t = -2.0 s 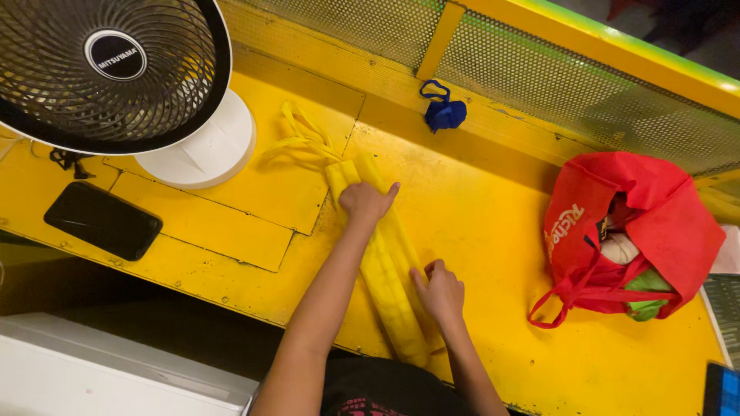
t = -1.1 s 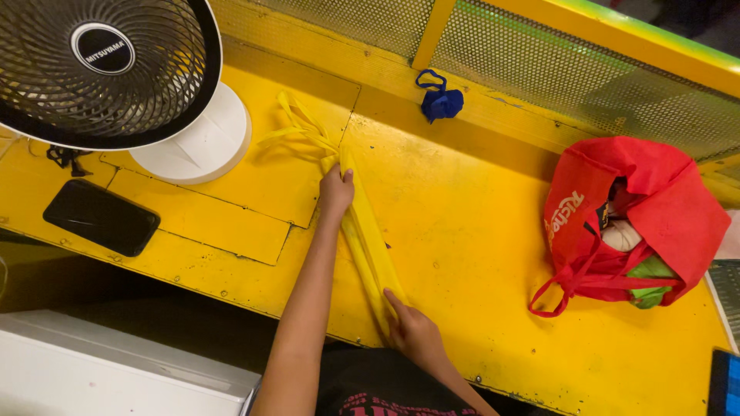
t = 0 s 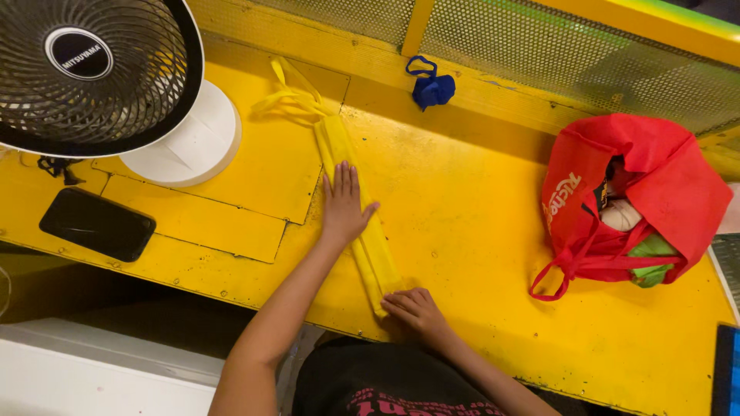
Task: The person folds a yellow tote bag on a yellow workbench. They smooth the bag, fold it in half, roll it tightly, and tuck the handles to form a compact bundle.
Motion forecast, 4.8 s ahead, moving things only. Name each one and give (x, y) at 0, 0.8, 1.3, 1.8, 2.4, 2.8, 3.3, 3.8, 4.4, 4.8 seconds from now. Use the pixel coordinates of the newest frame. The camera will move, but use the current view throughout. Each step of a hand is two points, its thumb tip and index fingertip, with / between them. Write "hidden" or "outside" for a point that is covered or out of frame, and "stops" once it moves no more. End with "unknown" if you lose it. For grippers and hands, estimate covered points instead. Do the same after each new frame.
yellow tote bag: (360, 215) (360, 206) (358, 203) (358, 199) (359, 196) (357, 195) (353, 189) (355, 190) (352, 183) (353, 181)
left hand: (386, 205)/(352, 160) (384, 283)/(363, 206) (385, 281)/(366, 206) (382, 289)/(368, 206) (386, 275)/(367, 206) (380, 260)/(369, 205) (379, 273)/(368, 205) (380, 263)/(368, 206) (371, 236)/(371, 204) (371, 231)/(369, 204)
right hand: (389, 320)/(383, 301) (409, 317)/(395, 311) (391, 294)/(390, 287) (392, 288)/(390, 280) (393, 286)/(391, 275) (389, 278)/(393, 270) (381, 263)/(386, 257) (390, 279)/(386, 263) (381, 253)/(380, 245) (381, 243)/(382, 235)

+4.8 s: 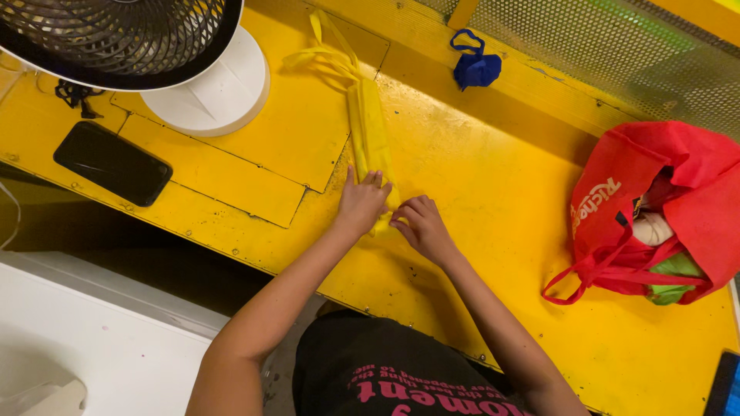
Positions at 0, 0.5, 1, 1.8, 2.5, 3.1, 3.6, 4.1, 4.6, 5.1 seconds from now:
yellow tote bag: (372, 156) (372, 157) (372, 152) (386, 195) (380, 193) (379, 180) (374, 180) (375, 179) (376, 172) (380, 164)
left hand: (382, 210)/(385, 182) (386, 198)/(381, 184) (384, 191)/(373, 143) (392, 231)/(390, 191) (384, 217)/(379, 171) (388, 192)/(379, 170) (382, 193)/(376, 156) (381, 194)/(373, 150) (381, 183)/(372, 153) (381, 169)/(376, 149)
right hand: (393, 224)/(395, 216) (393, 233)/(392, 212) (389, 206)/(392, 193) (396, 254)/(395, 242) (389, 256)/(393, 231) (388, 220)/(392, 206) (385, 215)/(390, 204) (384, 213)/(387, 206) (387, 215)/(383, 192) (383, 194)/(390, 176)

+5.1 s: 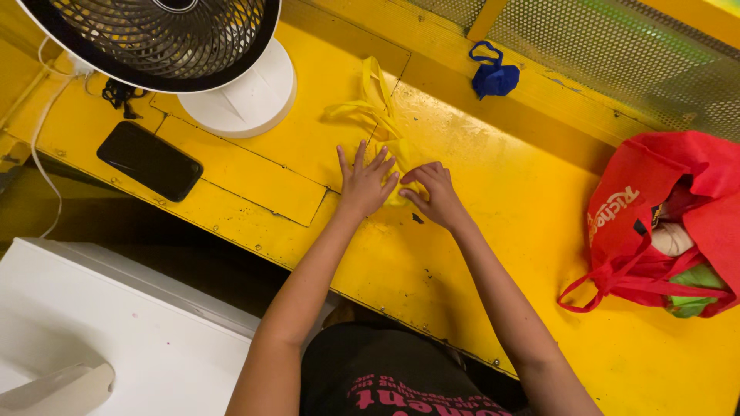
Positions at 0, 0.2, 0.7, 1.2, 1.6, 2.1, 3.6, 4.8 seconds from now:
yellow tote bag: (397, 170) (399, 176) (399, 185) (399, 190) (401, 184) (402, 215) (398, 258) (401, 272)
left hand: (398, 175)/(393, 155) (399, 175)/(393, 156) (402, 194)/(389, 190) (400, 179)/(391, 165) (395, 168)/(381, 162) (421, 227)/(410, 212) (411, 269)/(416, 229) (404, 290)/(422, 255)
right hand: (399, 198)/(406, 181) (400, 213)/(406, 184) (401, 204)/(404, 191) (393, 209)/(408, 178) (397, 200)/(411, 175) (403, 239)/(416, 217) (598, 236)/(605, 191) (539, 249)/(529, 213)

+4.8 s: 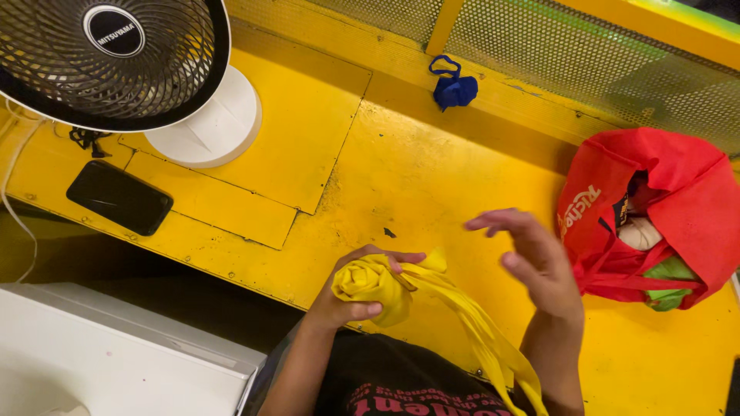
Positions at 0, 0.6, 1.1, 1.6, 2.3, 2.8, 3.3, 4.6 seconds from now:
yellow tote bag: (372, 289) (379, 297) (377, 278) (379, 273) (396, 300) (382, 266) (384, 246) (415, 248)
left hand: (375, 308)/(393, 270) (385, 318)/(406, 280) (394, 301)/(400, 264) (396, 293)/(401, 250) (407, 333)/(423, 296) (403, 281)/(399, 234) (396, 250)/(372, 226) (398, 246)/(403, 214)
right hand: (506, 256)/(494, 220) (439, 295)/(436, 285) (469, 255)/(461, 267) (433, 319)/(437, 253) (477, 260)/(476, 196) (458, 250)/(471, 215) (416, 279)/(465, 248) (435, 266)/(425, 249)

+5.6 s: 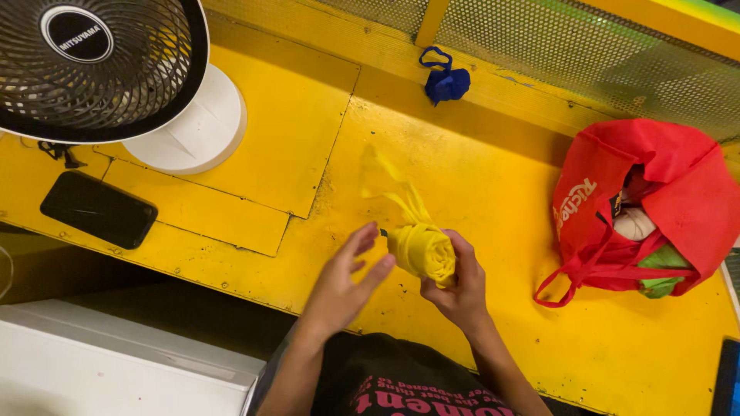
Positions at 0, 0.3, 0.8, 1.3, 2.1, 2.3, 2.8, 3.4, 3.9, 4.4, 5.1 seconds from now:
yellow tote bag: (424, 252) (392, 277) (404, 264) (417, 287) (394, 254) (394, 256) (414, 269) (413, 275) (414, 274) (418, 275) (424, 282)
left hand: (391, 260)/(373, 225) (412, 296)/(400, 254) (416, 255)/(405, 255) (416, 282)/(418, 267) (387, 259)/(392, 246) (381, 255)/(388, 250) (397, 273)/(403, 262) (399, 268)/(406, 260) (414, 273)/(394, 233) (414, 277)/(407, 277) (421, 280)/(417, 279)
right hand: (422, 274)/(442, 233) (412, 312)/(402, 259) (414, 289)/(407, 260) (419, 276)/(423, 243) (405, 257)/(409, 255) (403, 254)/(403, 254) (411, 278)/(407, 271) (424, 254)/(422, 250) (424, 273)/(416, 262) (419, 255)/(431, 248) (433, 263)/(427, 265)

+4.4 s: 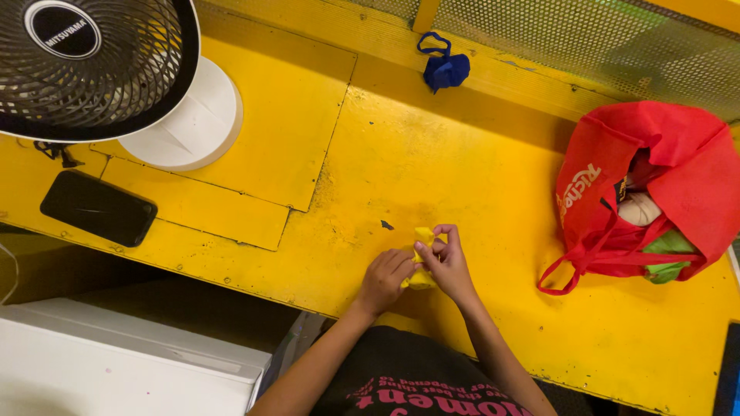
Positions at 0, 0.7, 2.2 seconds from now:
left hand: (417, 268)/(410, 268) (424, 271)/(420, 270) (412, 242)/(409, 244)
right hand: (422, 245)/(433, 238) (436, 254)/(429, 256) (443, 286)/(449, 284)

